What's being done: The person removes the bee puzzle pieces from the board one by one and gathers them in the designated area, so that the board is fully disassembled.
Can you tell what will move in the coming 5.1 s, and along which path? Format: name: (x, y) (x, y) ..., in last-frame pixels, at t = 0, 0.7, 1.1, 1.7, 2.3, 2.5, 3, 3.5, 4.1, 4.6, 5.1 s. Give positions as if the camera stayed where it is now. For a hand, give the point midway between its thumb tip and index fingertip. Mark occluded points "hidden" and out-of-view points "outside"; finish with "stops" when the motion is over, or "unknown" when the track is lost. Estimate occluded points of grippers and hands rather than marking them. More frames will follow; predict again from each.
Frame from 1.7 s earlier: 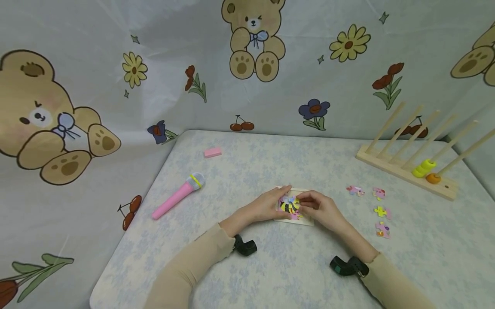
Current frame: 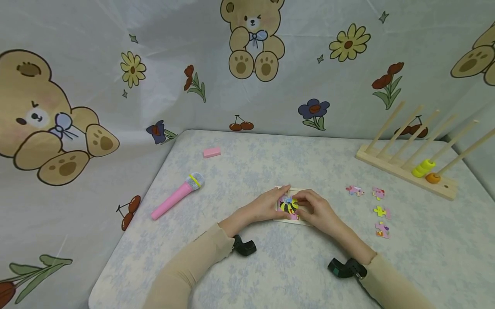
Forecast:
yellow and black puzzle piece with blue wing: (292, 204) (293, 202) (327, 187) (358, 208) stops
right hand: (299, 206) (302, 201) (337, 190) (368, 208) (367, 210) (369, 206) (314, 217) (304, 221) stops

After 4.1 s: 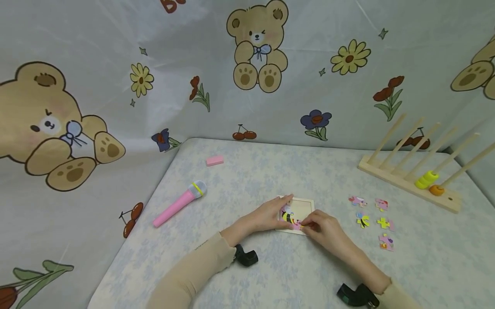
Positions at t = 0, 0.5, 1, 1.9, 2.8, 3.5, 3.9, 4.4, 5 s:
pink puzzle piece with bee belly stripes: (297, 225) (298, 225) (297, 225) (297, 225) (367, 227) (363, 238) stops
right hand: (306, 229) (308, 228) (308, 228) (309, 227) (381, 233) (379, 242) (362, 219) (305, 202) (294, 202)

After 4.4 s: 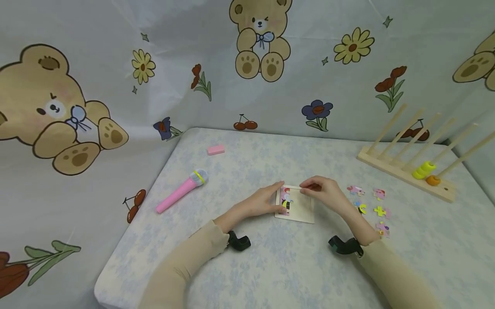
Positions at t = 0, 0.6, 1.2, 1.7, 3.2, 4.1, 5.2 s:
right hand: (305, 190) (294, 191) (293, 190) (293, 190) (291, 189) (297, 190) (293, 187)

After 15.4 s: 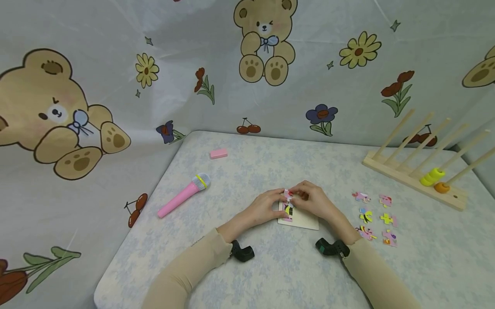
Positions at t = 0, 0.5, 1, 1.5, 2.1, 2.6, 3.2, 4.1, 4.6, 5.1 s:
pink corner puzzle piece with red mark: (288, 195) (290, 193) (315, 181) (345, 193) stops
right hand: (294, 196) (295, 194) (318, 184) (351, 196) (333, 202) (297, 210) stops

